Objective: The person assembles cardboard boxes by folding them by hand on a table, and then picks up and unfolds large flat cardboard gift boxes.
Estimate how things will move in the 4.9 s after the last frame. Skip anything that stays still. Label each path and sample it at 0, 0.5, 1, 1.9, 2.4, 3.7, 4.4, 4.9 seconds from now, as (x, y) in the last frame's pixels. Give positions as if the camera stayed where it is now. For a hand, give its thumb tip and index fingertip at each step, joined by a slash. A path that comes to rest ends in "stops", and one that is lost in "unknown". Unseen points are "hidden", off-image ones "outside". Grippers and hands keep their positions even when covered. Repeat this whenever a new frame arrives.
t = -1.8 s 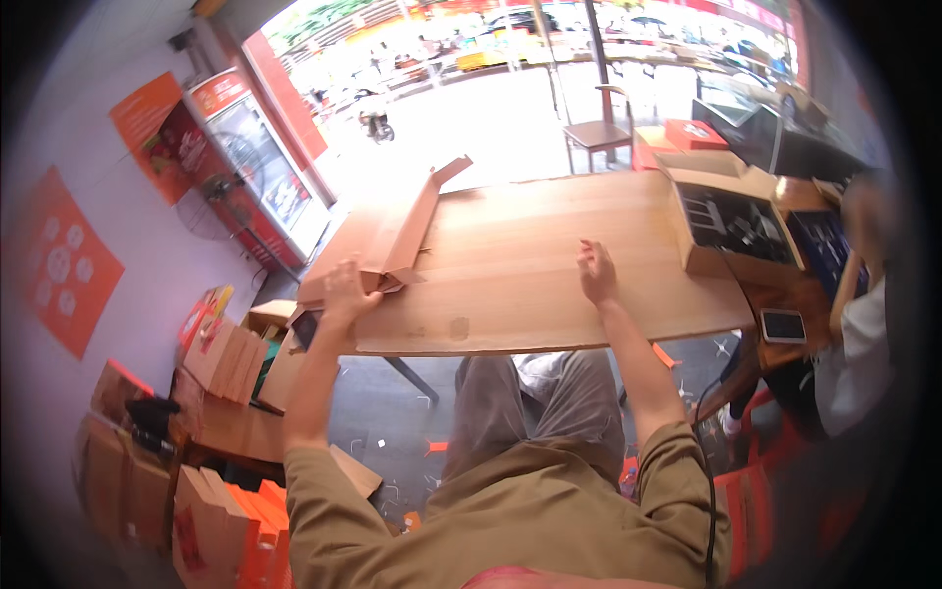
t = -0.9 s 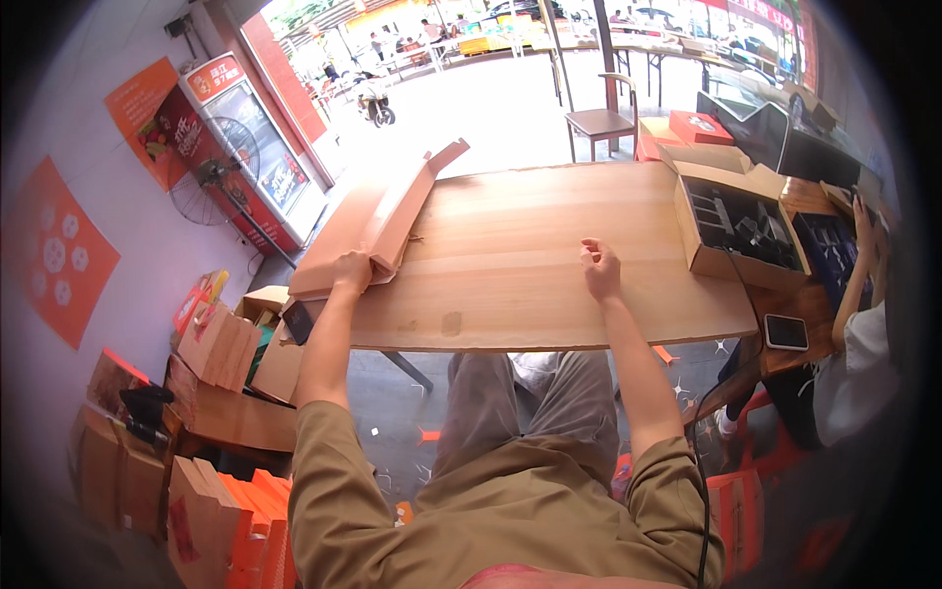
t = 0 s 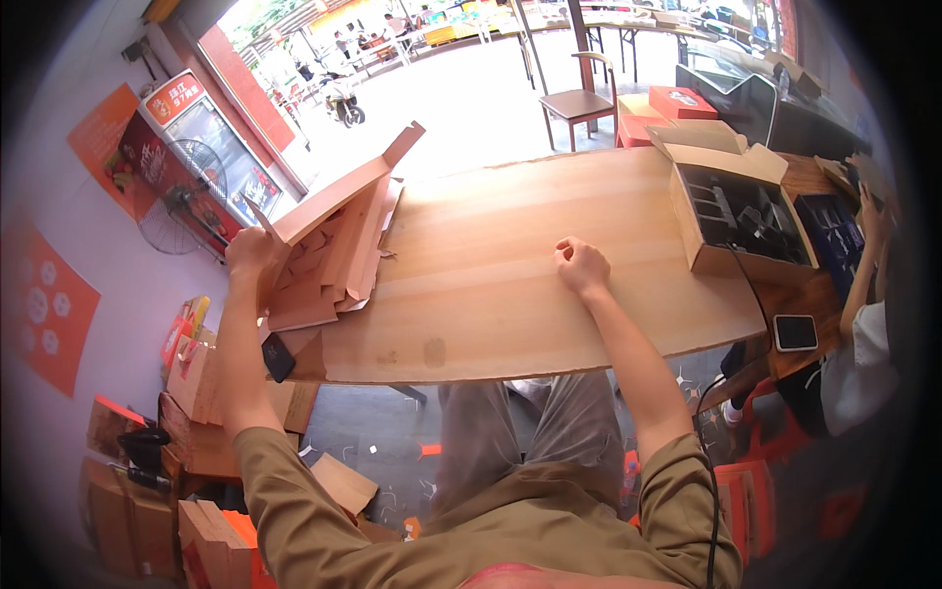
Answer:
large cardboard gift box with white interior: (316, 206) (312, 194) (300, 199) (292, 211) (371, 140) (382, 87) (452, 201) (512, 205)
left hand: (268, 229)/(261, 242) (259, 229)/(251, 237) (245, 225)/(240, 225) (256, 195)/(255, 198) (318, 118)/(322, 110) outside (297, 179)/(294, 182) (377, 200)/(375, 200)
right hand: (561, 254)/(563, 250) (555, 253)/(556, 253) (561, 254)/(561, 253) (556, 258)/(558, 257) (553, 257)/(554, 257) (544, 254)/(545, 247) (571, 215)/(555, 212) (581, 213)/(587, 209)

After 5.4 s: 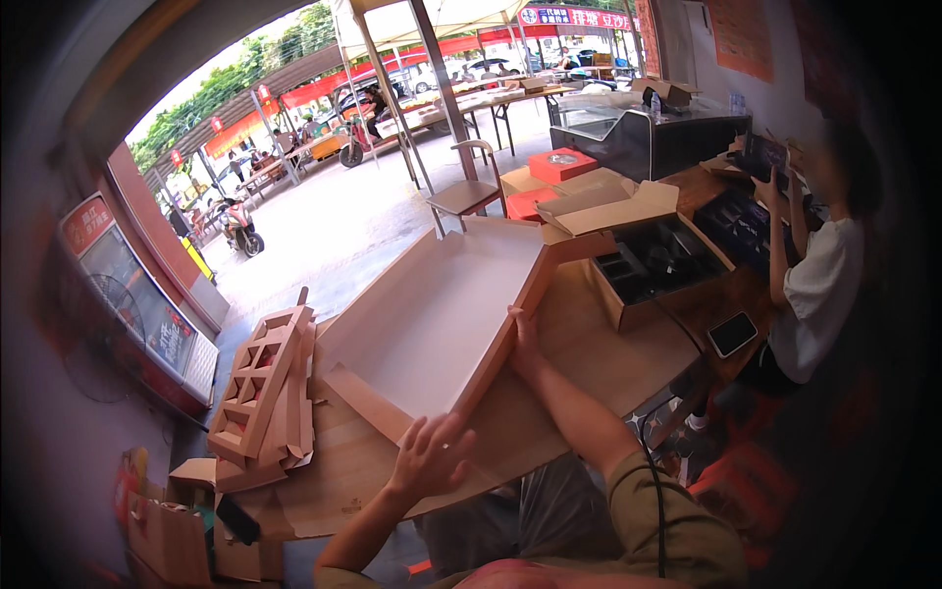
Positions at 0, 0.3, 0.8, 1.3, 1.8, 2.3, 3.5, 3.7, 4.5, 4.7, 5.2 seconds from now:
left hand: (461, 452)/(463, 434) (440, 431)/(435, 409) (366, 405)/(366, 392) (372, 397)/(362, 385) (379, 396)/(369, 388) (384, 396)/(373, 397) (388, 397)/(379, 395) (389, 397)/(379, 394) (389, 399)/(384, 401) (391, 400)/(384, 399) (404, 415)/(383, 406)
right hand: (511, 309)/(513, 304) (503, 308)/(513, 297) (554, 289)/(580, 281) (544, 308)/(550, 282) (504, 327)/(520, 302) (497, 333)/(513, 316) (501, 346)/(516, 340) (502, 345)/(517, 338) (503, 345)/(517, 338) (504, 347)/(521, 340) (504, 366)/(517, 342)

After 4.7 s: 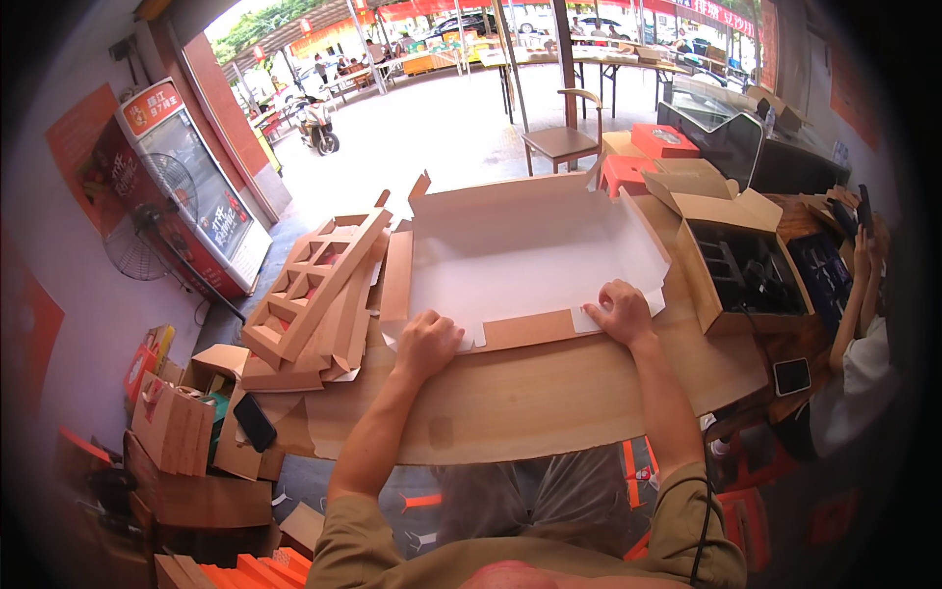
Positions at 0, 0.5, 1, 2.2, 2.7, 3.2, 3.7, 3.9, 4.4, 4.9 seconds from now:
large cardboard gift box with white interior: (523, 261) (529, 263) (532, 259) (530, 257) (529, 259) (533, 256) (534, 262) (539, 261) (548, 263) (555, 261)
left hand: (459, 331)/(451, 328) (468, 350)/(449, 335) (467, 340)/(446, 329) (410, 315)/(409, 316) (411, 320)/(391, 296) (393, 306)/(384, 298) (386, 304)/(385, 300) (393, 302)/(390, 299) (410, 307)/(399, 302) (421, 313)/(402, 301)
right hand: (589, 307)/(608, 305) (585, 327)/(605, 306) (585, 320)/(606, 302) stops

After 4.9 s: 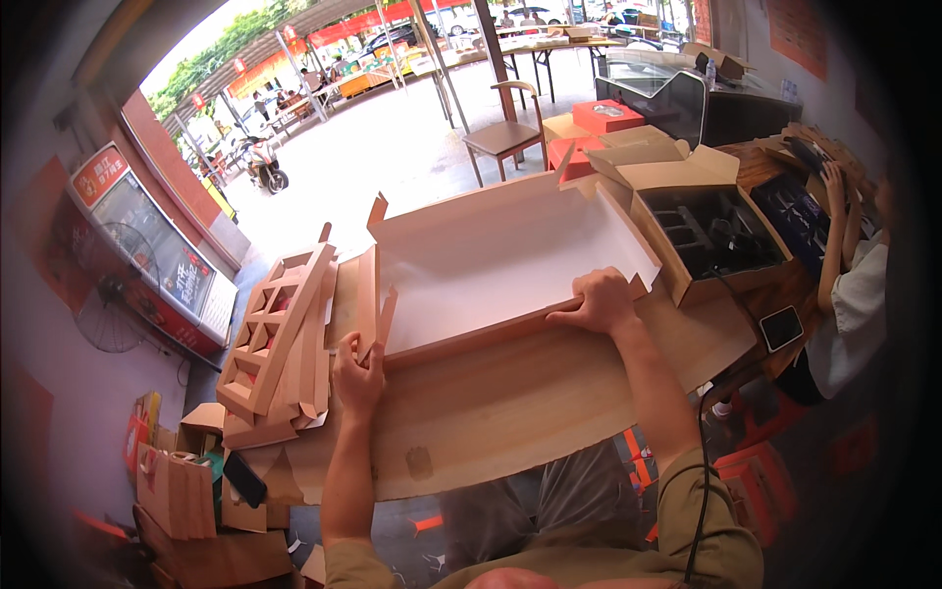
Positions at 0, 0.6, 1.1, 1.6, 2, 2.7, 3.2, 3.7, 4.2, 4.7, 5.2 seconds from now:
large cardboard gift box with white interior: (503, 265) (507, 265) (504, 268) (492, 256) (497, 256) (421, 234) (251, 297) (268, 328) (281, 323) (280, 319) (289, 322)
left hand: (377, 344)/(358, 335) (379, 347)/(354, 333) (362, 343)/(344, 331) (343, 336)/(344, 333) (354, 343)/(357, 334) (311, 363)/(296, 336) (235, 412)/(210, 405) (285, 421)/(255, 408) (297, 429)/(275, 404) (293, 439)/(276, 411) (278, 421)/(274, 412)
right hand: (552, 318)/(586, 302) (550, 318)/(582, 301) (548, 316)/(556, 268) (554, 313)/(553, 304) (555, 307)/(553, 286) (567, 267)/(605, 229) (448, 317)/(453, 306) (339, 339)/(345, 346) (323, 340)/(330, 350) (334, 354)/(333, 355) (336, 345)/(330, 355)

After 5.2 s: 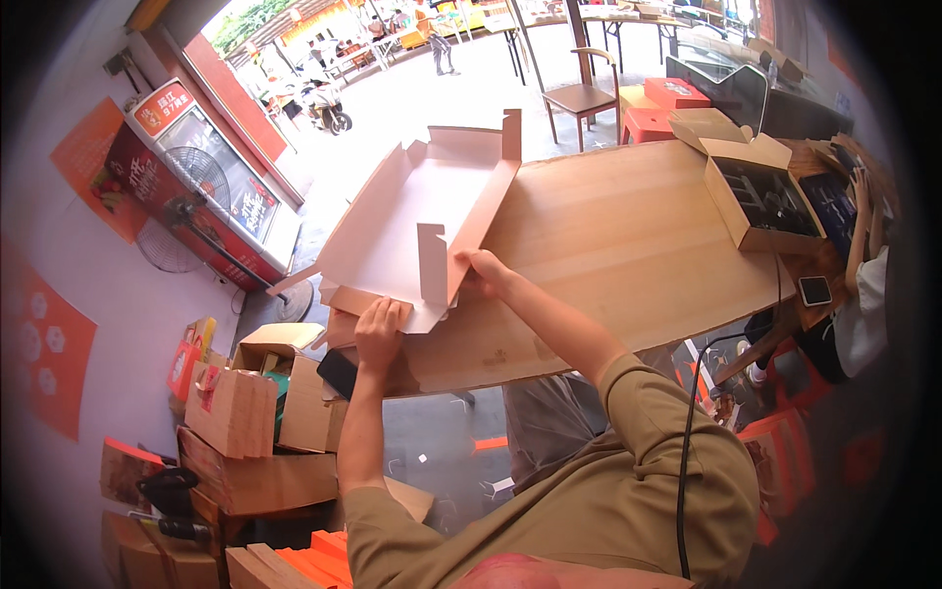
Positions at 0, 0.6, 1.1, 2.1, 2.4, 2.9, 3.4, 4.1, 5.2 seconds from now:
large cardboard gift box with white interior: (419, 221) (411, 218) (410, 213) (401, 209) (393, 197) (390, 195) (395, 197) (393, 200) (399, 185)
stack of cardboard blanks with divider insert: (346, 327) (432, 301) (426, 293) (414, 259) (402, 239) (404, 241) (408, 244) (411, 243) (410, 223)
small flat printed carton: hidden hidden hidden (413, 296) (415, 291) (419, 289) (421, 285) (484, 265) (478, 307)
left hand: (396, 313)/(395, 303) (406, 314)/(405, 300) (394, 305)/(393, 291) (365, 283)/(369, 273) (353, 271)/(354, 261) (355, 270)/(356, 259) (362, 272)/(362, 261) (361, 270)/(363, 262) (361, 264)/(354, 260)
right hand: (459, 247)/(449, 257) (464, 235)/(439, 247) (442, 247)/(437, 250) (427, 250)/(457, 243) (422, 270)/(448, 233) (426, 263)/(444, 242) (420, 251)/(432, 233) (484, 252)/(483, 251) (468, 297)/(467, 294)

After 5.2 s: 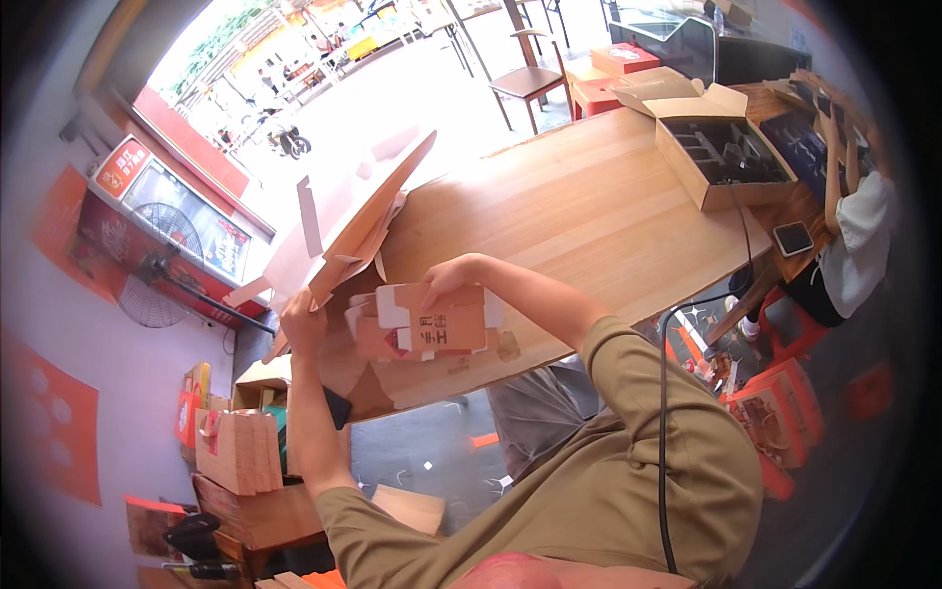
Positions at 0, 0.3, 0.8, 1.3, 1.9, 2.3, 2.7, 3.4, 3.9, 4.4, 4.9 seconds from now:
large cardboard gift box with white interior: (341, 214) (337, 213) (392, 221) (526, 108) (710, 102) (724, 122) (724, 112) (749, 117) (743, 113) (780, 137) (785, 149)
stack of cardboard blanks with divider insert: (361, 247) (359, 245) (438, 274) (644, 234) (809, 171) (812, 180) (807, 171) hidden hidden hidden hidden
left hand: (319, 297)/(312, 294) (320, 288)/(314, 286) (384, 317)/(383, 305) (534, 264)/(536, 245) (736, 175)/(748, 158) (760, 184)/(765, 175) (771, 167)/(768, 159) (786, 205)/(779, 161) (746, 155)/(737, 145) (786, 207)/(787, 166) (793, 297)/(807, 262)
right hand: (427, 310)/(427, 307) (431, 306)/(432, 302) (410, 257)/(405, 261) (552, 135)/(540, 138) (727, 100)/(716, 101) (751, 140)/(740, 140) (771, 143)/(761, 142) (784, 229)/(787, 221) (654, 391)/(653, 373) (660, 410)/(656, 402) (661, 414)/(660, 400)

